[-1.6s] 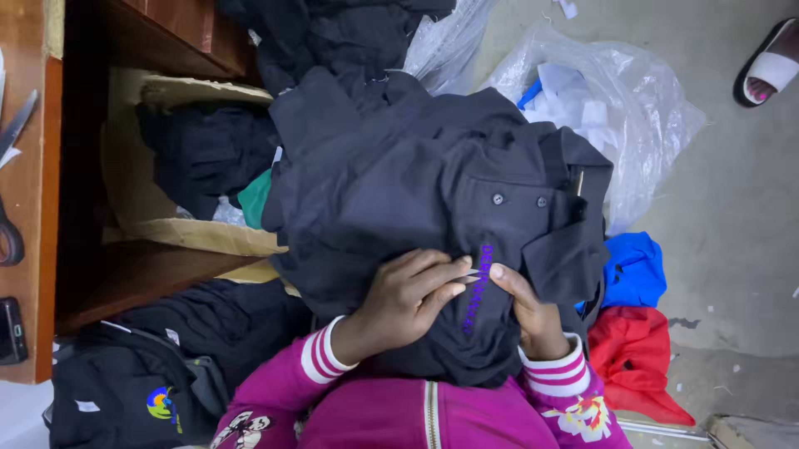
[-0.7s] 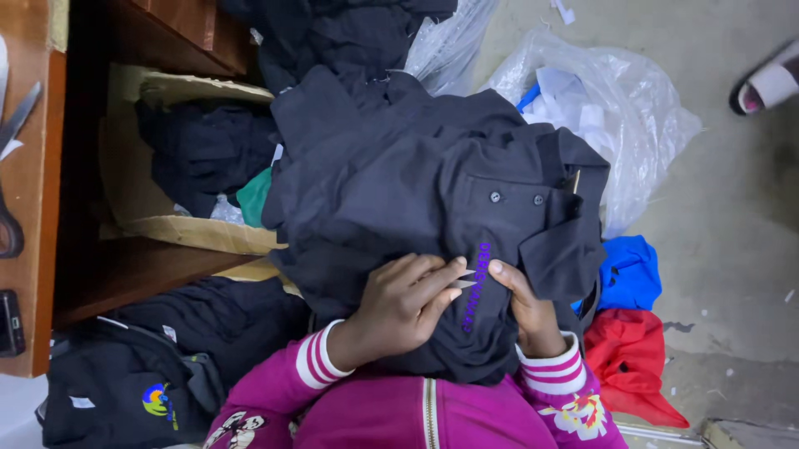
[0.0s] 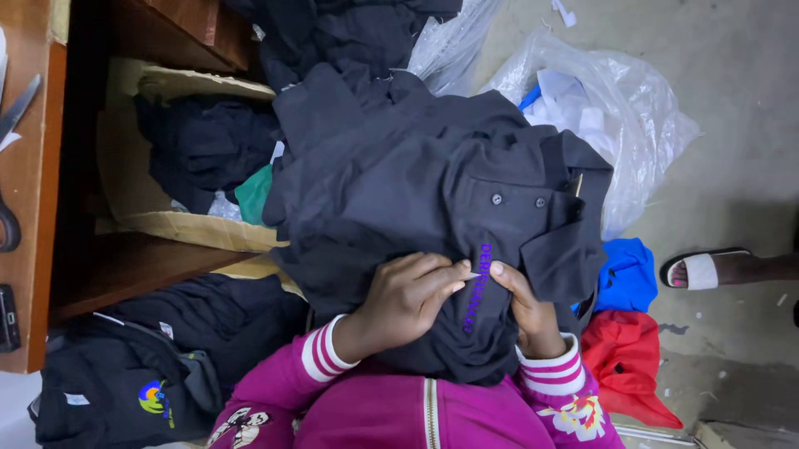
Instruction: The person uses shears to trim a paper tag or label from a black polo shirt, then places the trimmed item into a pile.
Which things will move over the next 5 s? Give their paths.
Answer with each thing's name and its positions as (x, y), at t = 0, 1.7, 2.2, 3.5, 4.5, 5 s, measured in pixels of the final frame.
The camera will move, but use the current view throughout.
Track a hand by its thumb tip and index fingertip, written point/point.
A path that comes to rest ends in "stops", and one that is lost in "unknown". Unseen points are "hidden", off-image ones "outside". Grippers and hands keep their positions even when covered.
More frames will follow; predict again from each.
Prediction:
pink thread snips: (459, 277) outside outside outside stops
black polo shirt with purple lettering: (439, 226) (434, 205) stops
folded dark polo shirt with colourful logo: (131, 378) (131, 378) (131, 378) (154, 372) (152, 379) (174, 377)
left hand: (463, 289)/(475, 278) outside outside (157, 397)/(187, 349) (154, 409)/(169, 388) (135, 414)/(134, 412)
right hand: (503, 282)/(505, 263) (477, 284)/(470, 282) (368, 352)/(366, 348) (324, 398)/(334, 393) (297, 407)/(306, 404) (295, 387)/(295, 368)

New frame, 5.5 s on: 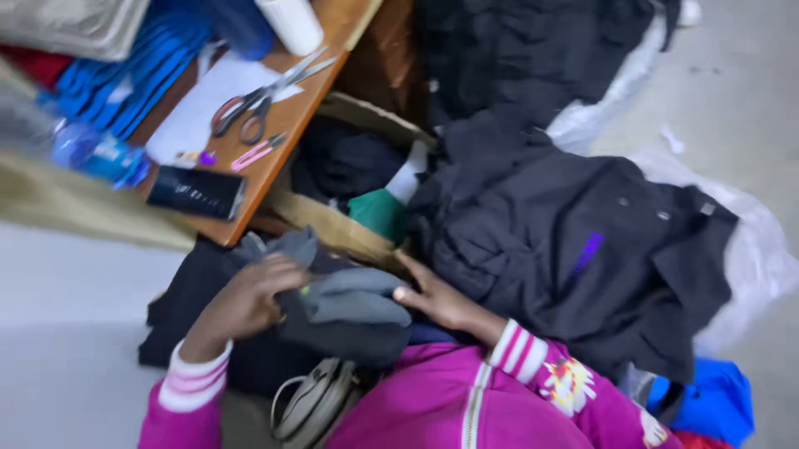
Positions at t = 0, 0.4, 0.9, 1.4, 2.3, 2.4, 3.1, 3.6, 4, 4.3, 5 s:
folded dark polo shirt with colourful logo: (331, 312) (463, 315) (646, 306) (645, 284) (631, 283) (632, 284) (644, 293) (623, 282) (622, 288) outside outside
left hand: (286, 314)/(312, 287) (361, 282)/(394, 233) (700, 246)/(705, 230) (638, 354)/(691, 331) (625, 237)/(604, 195) (629, 237)/(608, 195) (633, 255)/(628, 204) (620, 227)/(630, 204) (606, 246)/(617, 204) (779, 316)/(766, 227) outside/(743, 413)
right hand: (392, 298)/(395, 259) (595, 375)/(549, 313) (729, 401)/(693, 351) (661, 359)/(665, 330) (675, 340)/(674, 326) (678, 338)/(679, 325) (669, 348)/(690, 325) (660, 345)/(668, 319) (639, 362)/(653, 329) outside outside

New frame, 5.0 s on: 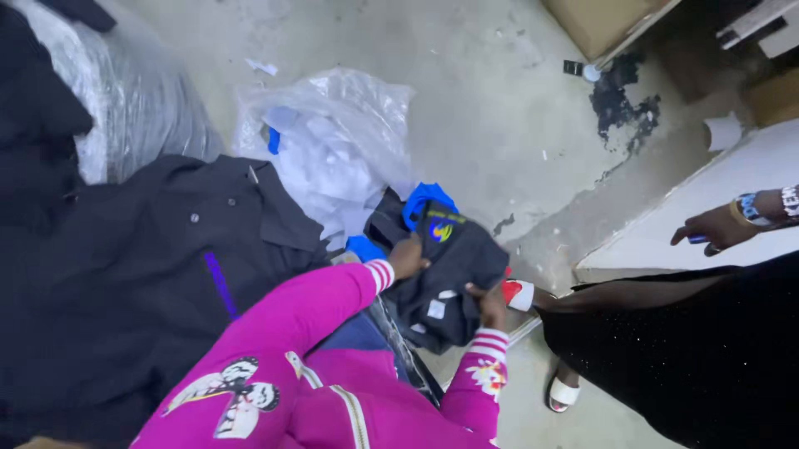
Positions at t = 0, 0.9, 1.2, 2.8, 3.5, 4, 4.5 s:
pink thread snips: hidden hidden outside outside outside (211, 386) (148, 334)
black polo shirt with purple lettering: (156, 262) (156, 262) (153, 303) hidden (164, 308) (155, 310) (154, 308)
folded dark polo shirt with colourful logo: (447, 274) (421, 265) stops
left hand: (439, 268)/(418, 236) (312, 353)/(332, 344) (168, 390)/(168, 375) (0, 448)/(12, 418) outside (234, 402)/(226, 355) (170, 346)/(158, 317)
right hand: (461, 281)/(485, 264) (455, 265)/(460, 269) (260, 276)/(268, 255) unknown

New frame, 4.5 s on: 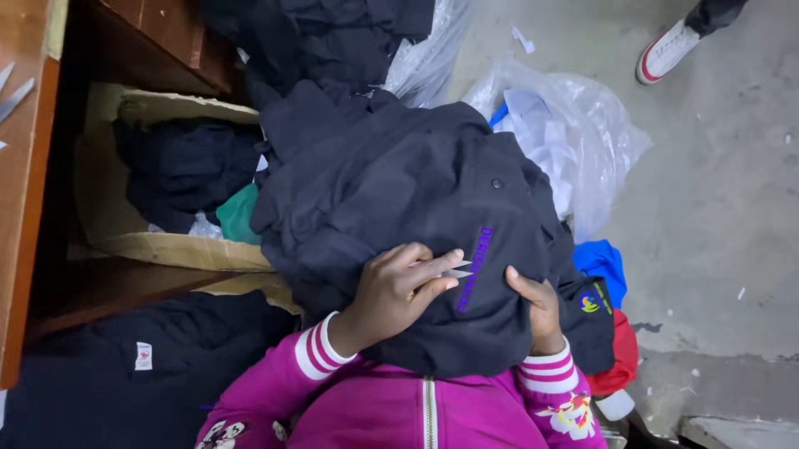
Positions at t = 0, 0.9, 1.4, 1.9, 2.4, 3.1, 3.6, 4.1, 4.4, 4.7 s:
left hand: (454, 291)/(464, 263) (460, 280)/(470, 264) (461, 276)/(467, 260) (461, 280)/(468, 261) (456, 296)/(464, 271) (456, 294)/(466, 269) stops

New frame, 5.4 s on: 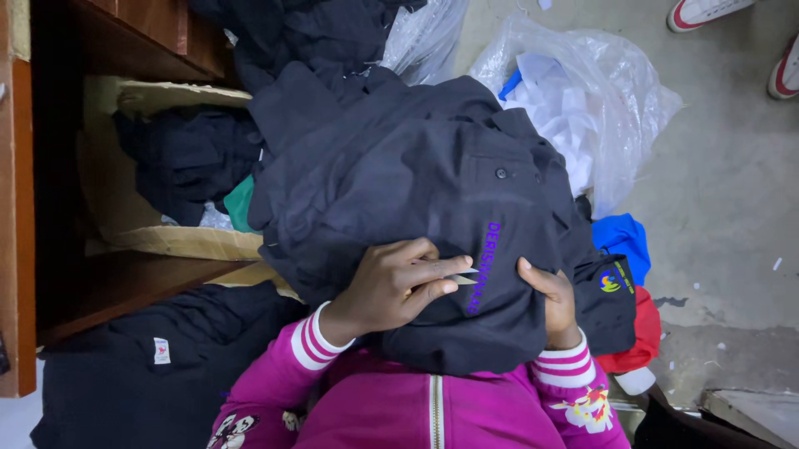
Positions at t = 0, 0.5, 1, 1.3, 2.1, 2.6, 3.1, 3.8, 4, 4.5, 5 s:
left hand: (456, 290)/(474, 268) (454, 287)/(472, 267) (460, 282)/(472, 276) (460, 281)/(468, 270) (459, 302)/(468, 275) (456, 299)/(469, 272) (459, 299)/(471, 274) (461, 294)/(470, 273) (461, 290)/(470, 274) (457, 306)/(463, 281) (456, 302)/(465, 281)
right hand: (520, 269)/(509, 247) (530, 265)/(523, 244) (524, 264)/(513, 249) (523, 265)/(511, 250) (515, 276)/(519, 250) (527, 286)/(528, 264) (545, 300)/(543, 281) (533, 254)/(528, 239) stops

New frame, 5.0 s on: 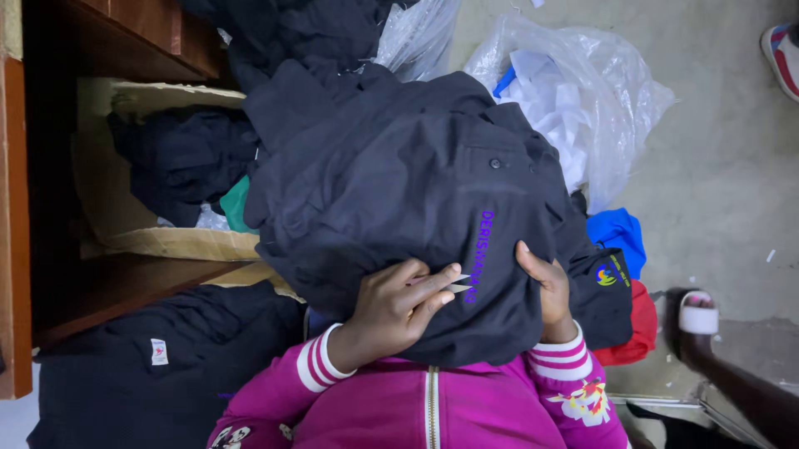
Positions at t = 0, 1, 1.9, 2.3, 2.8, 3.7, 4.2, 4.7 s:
right hand: (525, 251)/(518, 241) (541, 282)/(533, 271) (539, 282)/(531, 271) (539, 283)/(530, 273) (536, 282)/(527, 272) (540, 283)/(530, 271) (523, 251)/(510, 240) (530, 266)/(516, 250)

